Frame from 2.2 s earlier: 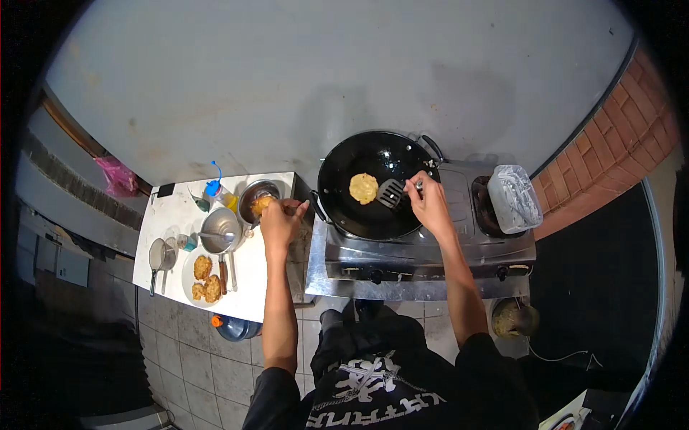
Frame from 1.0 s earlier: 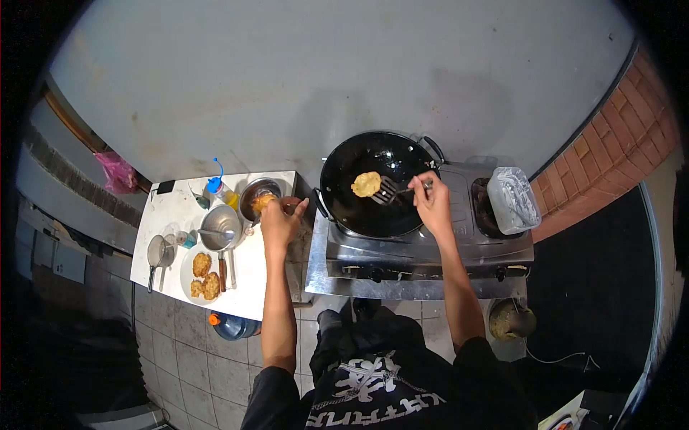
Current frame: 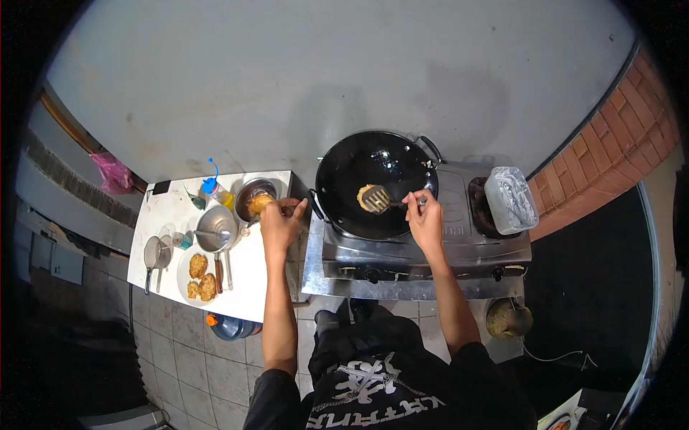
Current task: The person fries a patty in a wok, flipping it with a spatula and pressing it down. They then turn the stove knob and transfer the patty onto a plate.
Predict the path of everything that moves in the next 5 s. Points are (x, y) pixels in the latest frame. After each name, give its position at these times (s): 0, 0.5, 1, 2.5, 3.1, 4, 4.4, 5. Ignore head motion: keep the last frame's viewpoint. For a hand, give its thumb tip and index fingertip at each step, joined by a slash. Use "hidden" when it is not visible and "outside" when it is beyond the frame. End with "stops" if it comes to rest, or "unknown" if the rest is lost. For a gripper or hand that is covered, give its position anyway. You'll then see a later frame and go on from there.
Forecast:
slotted metal spatula: (381, 201) (380, 190) (383, 197) (393, 202) (398, 193) stops
round golden patty: (370, 198) (382, 181) (376, 196) (385, 205) (390, 193) (389, 192) (390, 182) (395, 193)
left hand: (305, 202)/(293, 204) (310, 202)/(298, 205) (314, 204)/(302, 205) (334, 287)/(328, 287) (324, 224)/(316, 229) (313, 208)/(303, 215) stops
right hand: (411, 192)/(411, 198) (405, 190)/(404, 195) (409, 194)/(409, 199) (418, 186)/(417, 191) (412, 182)/(415, 185) (410, 178)/(412, 182) (412, 175)/(413, 180) (418, 179)/(418, 183)

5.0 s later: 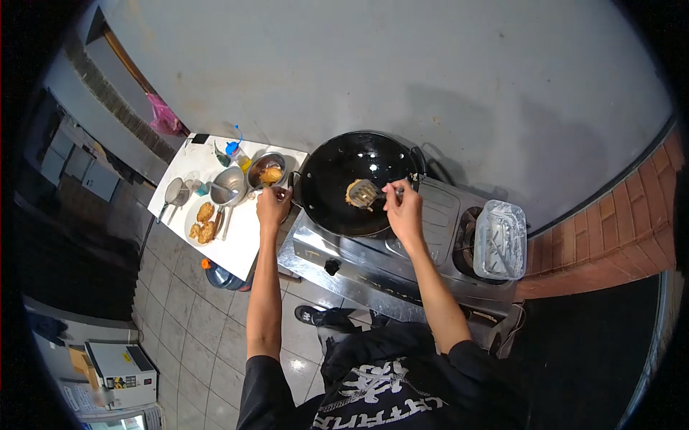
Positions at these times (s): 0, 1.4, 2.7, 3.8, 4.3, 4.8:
slotted metal spatula: (367, 195) (381, 193) (375, 197) (374, 196) (367, 197) (365, 200)
right hand: (387, 187)/(388, 191) (400, 181)/(403, 186) (390, 178)/(394, 181) (386, 178)/(391, 182) (383, 186)/(387, 190) (382, 181)/(386, 185)

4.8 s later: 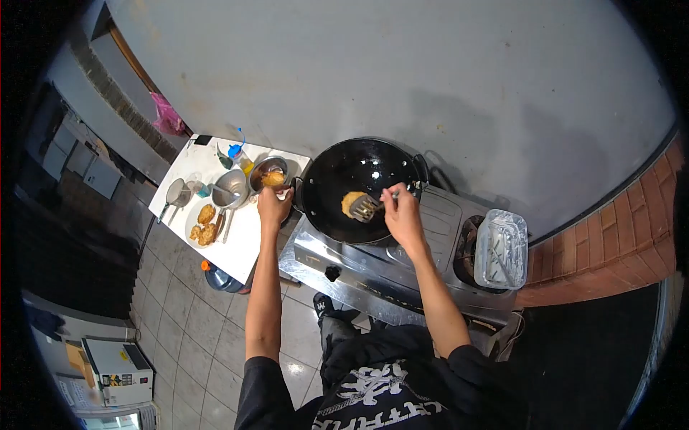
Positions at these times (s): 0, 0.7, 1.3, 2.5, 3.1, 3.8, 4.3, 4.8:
slotted metal spatula: (367, 207) (374, 201) (376, 203) (369, 197) (372, 204) (369, 202) (370, 205) (382, 203)
round golden patty: (356, 204) (365, 200) (364, 202) (361, 189) (359, 198) (361, 197) (359, 198) (361, 203)
right hand: (384, 189)/(388, 193) (387, 189)/(392, 192) (392, 190)/(394, 195) (385, 193)/(389, 196) (396, 192)/(398, 198) (390, 188)/(394, 192) (388, 184)/(393, 187) (397, 189)/(403, 191)

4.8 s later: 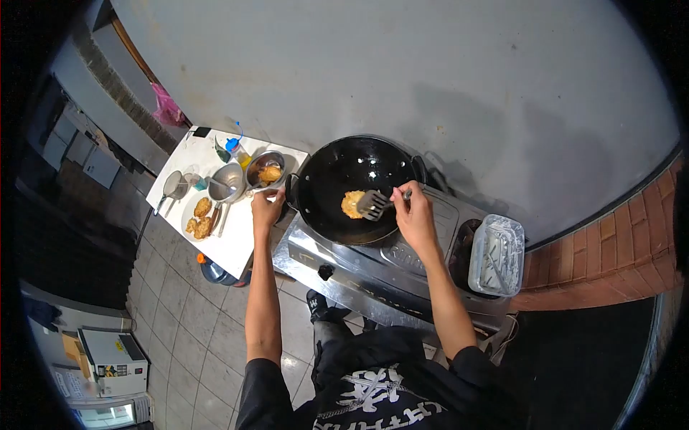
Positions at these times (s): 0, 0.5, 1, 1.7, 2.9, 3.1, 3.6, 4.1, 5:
slotted metal spatula: (377, 204) (364, 207) (367, 202) (366, 204) (361, 201) stops

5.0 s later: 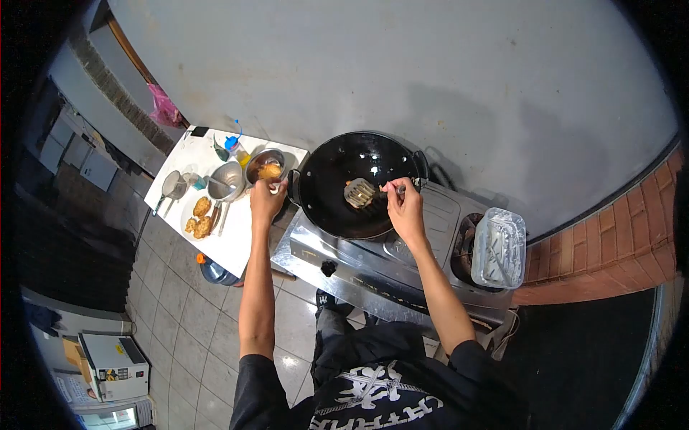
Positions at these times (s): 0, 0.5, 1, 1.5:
slotted metal spatula: (364, 193) (375, 181) (382, 197) (365, 206)
right hand: (388, 184)/(389, 189) (419, 173)/(415, 180) (389, 178)/(398, 181) (352, 170)/(369, 171)

